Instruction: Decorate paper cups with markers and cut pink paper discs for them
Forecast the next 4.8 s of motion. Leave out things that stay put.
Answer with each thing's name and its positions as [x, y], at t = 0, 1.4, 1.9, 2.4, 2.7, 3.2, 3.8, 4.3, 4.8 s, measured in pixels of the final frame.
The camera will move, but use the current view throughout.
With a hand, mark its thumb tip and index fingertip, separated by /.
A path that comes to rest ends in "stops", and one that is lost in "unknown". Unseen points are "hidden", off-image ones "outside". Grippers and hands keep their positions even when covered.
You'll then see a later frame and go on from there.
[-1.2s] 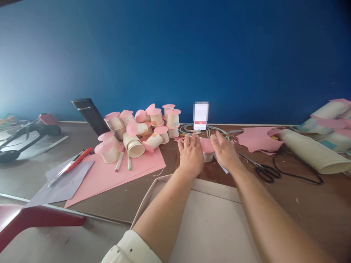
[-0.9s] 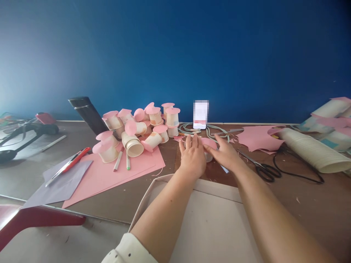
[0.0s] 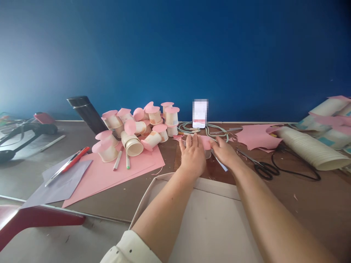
left hand: [199, 154]/[199, 137] [197, 149]/[200, 136] [199, 148]/[201, 136] [198, 148]/[199, 136] [197, 147]/[197, 133] [198, 149]/[198, 134] [200, 151]/[197, 135] [201, 153]/[202, 136] [204, 155]/[205, 138]
right hand: [210, 139]/[214, 135] [207, 133]/[212, 131] [203, 134]/[208, 132] [208, 136]/[210, 136] [212, 134]/[209, 137] [211, 135]/[209, 139] [207, 136]/[208, 140] [204, 138]/[207, 140] [207, 136]/[208, 139]

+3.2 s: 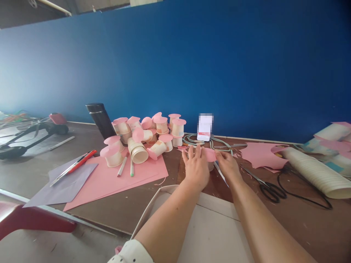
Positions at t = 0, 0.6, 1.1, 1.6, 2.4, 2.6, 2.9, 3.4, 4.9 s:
paper cup with pink disc: [210, 159] [209, 159] [209, 159] [209, 159] [206, 158] [206, 158] [207, 158] [209, 149] [211, 153]
left hand: [202, 162]/[203, 147] [204, 164]/[202, 148] [206, 167]/[207, 150] [208, 169]/[210, 151] [211, 168]/[195, 154] [213, 167]/[196, 156] [212, 166]/[199, 156] [210, 151]/[207, 153] [206, 148]/[214, 156]
right hand: [216, 149]/[214, 153] [212, 150]/[213, 153] [209, 151]/[211, 154] [212, 151]/[213, 153] [228, 148]/[222, 155] [228, 148]/[221, 155] [227, 148]/[221, 156] [231, 147]/[224, 153] [232, 146]/[219, 144]

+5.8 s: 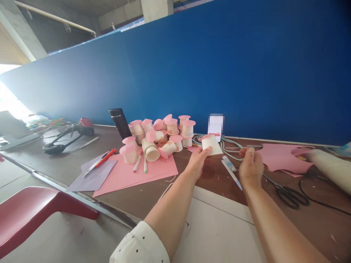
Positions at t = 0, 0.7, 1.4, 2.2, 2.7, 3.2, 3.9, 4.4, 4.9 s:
paper cup with pink disc: [211, 145] [177, 129] [177, 132] stops
left hand: [211, 147]/[211, 148] [180, 134]/[171, 130] [178, 136]/[168, 137] [166, 154]/[163, 144] [160, 153]/[168, 140] [168, 152]/[173, 147] [159, 140]/[154, 132] [158, 142]/[141, 128] unknown
right hand: [252, 148]/[242, 148] [237, 148]/[229, 152] [232, 150]/[227, 154] [227, 153]/[223, 157] [227, 153]/[222, 157] [226, 154]/[222, 158] [225, 154]/[221, 158] stops

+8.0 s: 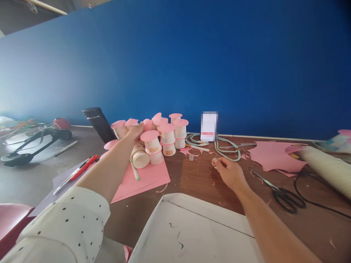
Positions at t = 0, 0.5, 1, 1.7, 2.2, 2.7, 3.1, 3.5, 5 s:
small clear glue cap: [191, 157] [191, 157] [191, 157] [191, 157] [191, 157] [191, 157] hidden hidden [211, 158]
right hand: [215, 160]/[213, 164] [215, 160]/[213, 164] [214, 160]/[212, 165] [214, 160]/[212, 165] [216, 158]/[214, 162] [223, 163]/[223, 164] [220, 167]/[225, 169] [218, 169]/[222, 166] unknown

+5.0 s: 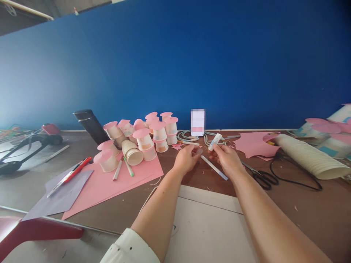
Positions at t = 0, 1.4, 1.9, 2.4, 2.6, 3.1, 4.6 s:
plain white paper cup: [134, 156] [134, 156] [134, 156] [134, 156] [134, 156] [134, 156] [141, 164]
left hand: [200, 153]/[200, 149] [202, 155]/[203, 150] [203, 156]/[204, 151] [204, 157]/[203, 155] [200, 153]/[199, 149] [152, 148]/[152, 148] [142, 168]/[136, 169]

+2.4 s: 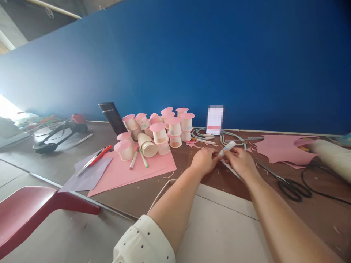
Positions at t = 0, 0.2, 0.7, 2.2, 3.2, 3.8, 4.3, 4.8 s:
plain white paper cup: [149, 149] [149, 149] [149, 149] [157, 157] [216, 147] [208, 143] [221, 146] [212, 150]
plain white paper cup: hidden hidden hidden [155, 152] [236, 140] [259, 145] [262, 159] [262, 159]
left hand: [221, 156]/[219, 154] [217, 152]/[215, 148] [168, 142]/[168, 142] [157, 160]/[152, 160] [212, 148]/[210, 151] [201, 147]/[200, 150] [213, 151]/[211, 153] [204, 145]/[206, 145]
right hand: [224, 150]/[223, 152] [229, 149]/[228, 152] [225, 152]/[229, 147] [221, 152]/[219, 154] [226, 142]/[221, 142] [258, 142]/[243, 147] [222, 146]/[219, 145] [226, 145]/[223, 145]

